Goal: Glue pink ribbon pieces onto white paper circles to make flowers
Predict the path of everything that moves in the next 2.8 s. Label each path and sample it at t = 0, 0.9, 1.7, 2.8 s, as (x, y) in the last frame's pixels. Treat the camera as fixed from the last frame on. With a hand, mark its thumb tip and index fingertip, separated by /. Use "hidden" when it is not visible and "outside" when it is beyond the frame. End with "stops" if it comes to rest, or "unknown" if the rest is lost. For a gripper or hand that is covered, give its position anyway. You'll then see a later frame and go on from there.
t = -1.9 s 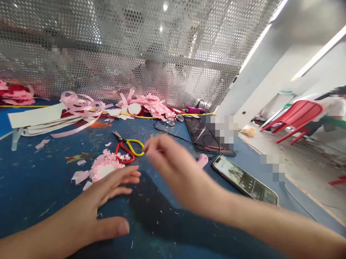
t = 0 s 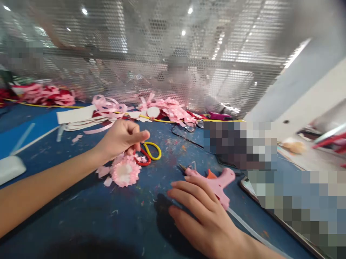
pink ribbon flower on white paper circle: (125, 171) (120, 171) (122, 180) (138, 188)
left hand: (154, 133)/(136, 145) (116, 188)/(120, 152) (113, 192)/(122, 155) (109, 200)/(122, 161)
right hand: (175, 209)/(171, 212) (141, 167)/(135, 168) (135, 216)/(128, 184) (145, 185)/(145, 187)

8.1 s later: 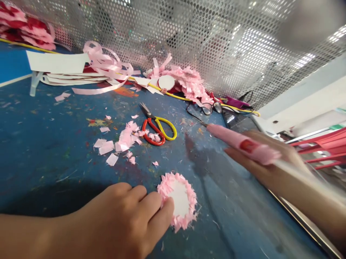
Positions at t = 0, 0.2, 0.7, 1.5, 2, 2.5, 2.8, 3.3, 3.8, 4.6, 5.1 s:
pink ribbon flower on white paper circle: (178, 200) (178, 200) (177, 200) (177, 201) (177, 201) (177, 199) (170, 207) stops
pink hot glue gun: (244, 145) (210, 144) stops
small bunch of pink ribbon pieces: (154, 137) (154, 137) (154, 137) (154, 137) (154, 137) (153, 136) (162, 136) (156, 140) (144, 132) (155, 148) (156, 155)
left hand: (151, 220)/(169, 207) (151, 217)/(168, 206) (152, 214)/(165, 203) (143, 220)/(170, 207) (143, 218)/(171, 206) (146, 222)/(165, 210) (152, 162)/(154, 148) (155, 140)/(155, 138) (144, 129)/(146, 126) (158, 148)/(153, 136) (159, 152)/(158, 150)
right hand: (228, 147)/(225, 147) (215, 140)/(207, 132) (156, 158)/(156, 164) (188, 179)/(186, 187) (179, 177)/(179, 184) (158, 135)/(157, 139) (159, 134)/(161, 139) (159, 140)/(164, 144) (187, 185)/(183, 193) (164, 152)/(157, 150) (171, 156)/(171, 164)

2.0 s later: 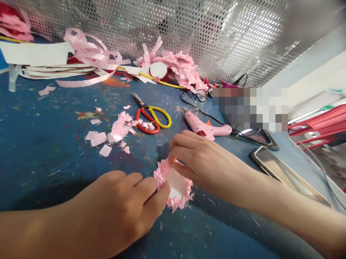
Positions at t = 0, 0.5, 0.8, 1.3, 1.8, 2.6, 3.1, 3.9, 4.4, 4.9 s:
pink ribbon flower on white paper circle: (174, 185) (174, 182) (166, 189) stops
small bunch of pink ribbon pieces: (148, 126) (147, 125) (155, 122) (148, 126) (137, 120) (148, 135) (149, 141) hidden hidden (154, 148)
left hand: (142, 203)/(168, 189) (145, 206)/(162, 194) (144, 147)/(145, 132) (146, 124)/(146, 122) (136, 116)/(137, 113) (150, 133)/(145, 122) (151, 137)/(150, 135) (151, 137)/(150, 138) (153, 143)/(151, 144) (157, 148)/(156, 143)
right hand: (174, 162)/(175, 168) (152, 123)/(151, 128) (151, 119)/(154, 124) (149, 123)/(156, 128) (183, 168)/(179, 176) (157, 136)/(149, 135) (164, 140)/(164, 147) (184, 169)/(178, 175) (151, 148)/(149, 148) (167, 151)/(162, 155)

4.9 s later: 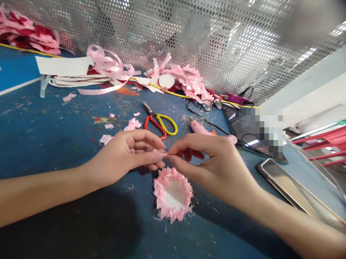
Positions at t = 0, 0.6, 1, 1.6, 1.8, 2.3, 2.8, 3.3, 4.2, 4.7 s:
small bunch of pink ribbon pieces: (162, 153) hidden hidden hidden hidden (147, 169) (147, 153) hidden hidden hidden
left hand: (165, 153)/(164, 149) (165, 152)/(158, 152) (166, 151)/(158, 151) (166, 156)/(163, 147) (167, 156)/(160, 145) (166, 152)/(159, 145) (151, 144)/(154, 134) (164, 157)/(163, 140) (154, 161)/(166, 152) (161, 208)/(182, 164)
right hand: (174, 157)/(170, 161) (177, 174)/(174, 182) (174, 172)/(171, 178) (169, 157)/(167, 163) (169, 160)/(167, 165) (183, 166)/(180, 176) (187, 175)/(182, 182) (168, 158)/(164, 165) (172, 175)/(176, 184) (231, 142)/(211, 132)

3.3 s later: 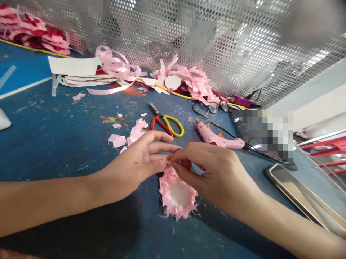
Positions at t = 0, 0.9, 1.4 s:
left hand: (173, 158)/(173, 142) (163, 162)/(175, 154) (169, 209)/(191, 166)
right hand: (177, 159)/(173, 166) (180, 177)/(184, 186) (240, 145)/(218, 135)

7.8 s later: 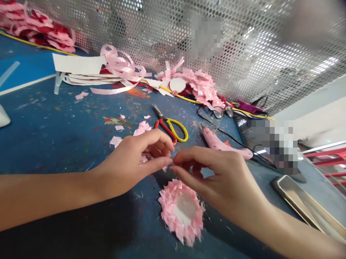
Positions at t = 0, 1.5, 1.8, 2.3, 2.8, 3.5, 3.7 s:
left hand: (172, 158)/(171, 155) (175, 159)/(169, 151) (176, 161)/(169, 152) (180, 165)/(170, 154) (184, 178)/(174, 143) (180, 167)/(168, 143) (181, 166)/(170, 145)
right hand: (176, 164)/(174, 167) (197, 189)/(197, 201) (195, 191)/(190, 201) (193, 180)/(193, 184) (183, 169)/(181, 175) (185, 184)/(184, 194) (188, 177)/(187, 181)

